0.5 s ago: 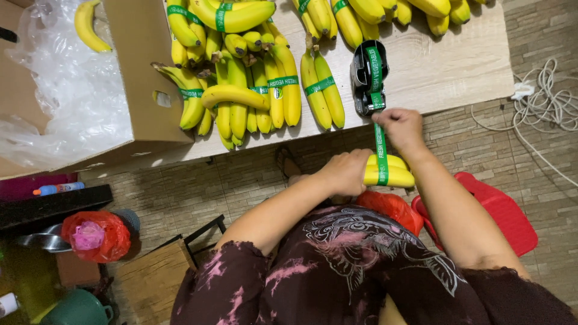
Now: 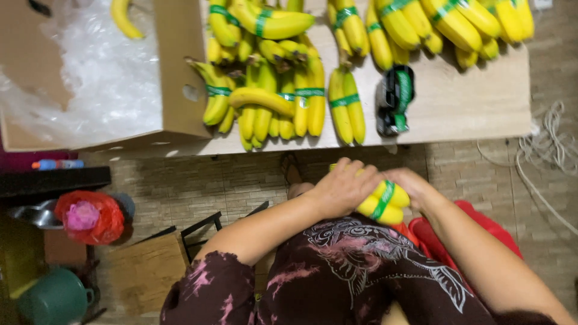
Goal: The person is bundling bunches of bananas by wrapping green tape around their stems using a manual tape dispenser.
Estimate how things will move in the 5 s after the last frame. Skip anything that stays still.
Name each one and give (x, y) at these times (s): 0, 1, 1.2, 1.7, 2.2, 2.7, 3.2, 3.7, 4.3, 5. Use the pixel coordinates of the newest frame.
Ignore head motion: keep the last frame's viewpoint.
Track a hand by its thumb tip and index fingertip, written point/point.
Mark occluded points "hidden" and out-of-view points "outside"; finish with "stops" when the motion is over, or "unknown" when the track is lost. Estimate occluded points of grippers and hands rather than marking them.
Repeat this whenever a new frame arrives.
taped banana bunch: (381, 200) (263, 26) (258, 23) (246, 24) (252, 24) stops
yellow banana: hidden outside outside outside (150, 81) (104, 84) (258, 107) (414, 150) (410, 150) (426, 158)
yellow banana: (122, 18) (122, 18) (122, 18) (122, 18) (111, 48) (99, 79) (274, 113) (414, 165) hidden hidden
left hand: (356, 194)/(379, 177) outside (133, 11)/(117, 14) (121, 27)/(108, 25) (169, 94)/(156, 89) (126, 95)/(131, 84) (297, 129)/(294, 95) (409, 187)/(408, 173) (405, 166)/(403, 128) (408, 179)/(395, 157)
right hand: (378, 183)/(371, 181) (219, 54)/(242, 10) (226, 47)/outside (211, 23)/outside (228, 58)/(253, 9) (255, 77)/(270, 27) (267, 107)/(293, 49) (404, 170)/(437, 131) (411, 125)/(412, 125) (447, 208)/(443, 209)

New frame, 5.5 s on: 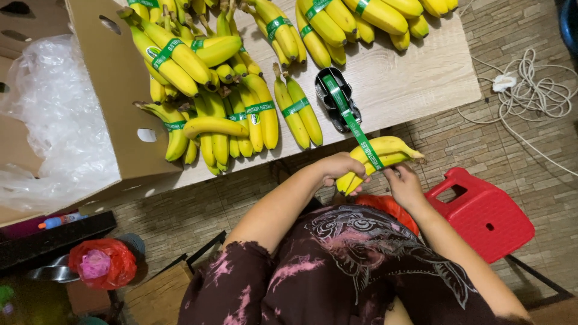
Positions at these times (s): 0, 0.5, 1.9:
yellow banana: (372, 150) (365, 153) (360, 168)
yellow banana: (374, 165) (365, 166) (361, 181)
left hand: (366, 179)/(368, 174) (358, 180)/(359, 175) (343, 190)/(346, 159)
right hand: (384, 173)/(383, 170) (363, 127)/(358, 113) (352, 149)/(353, 149)

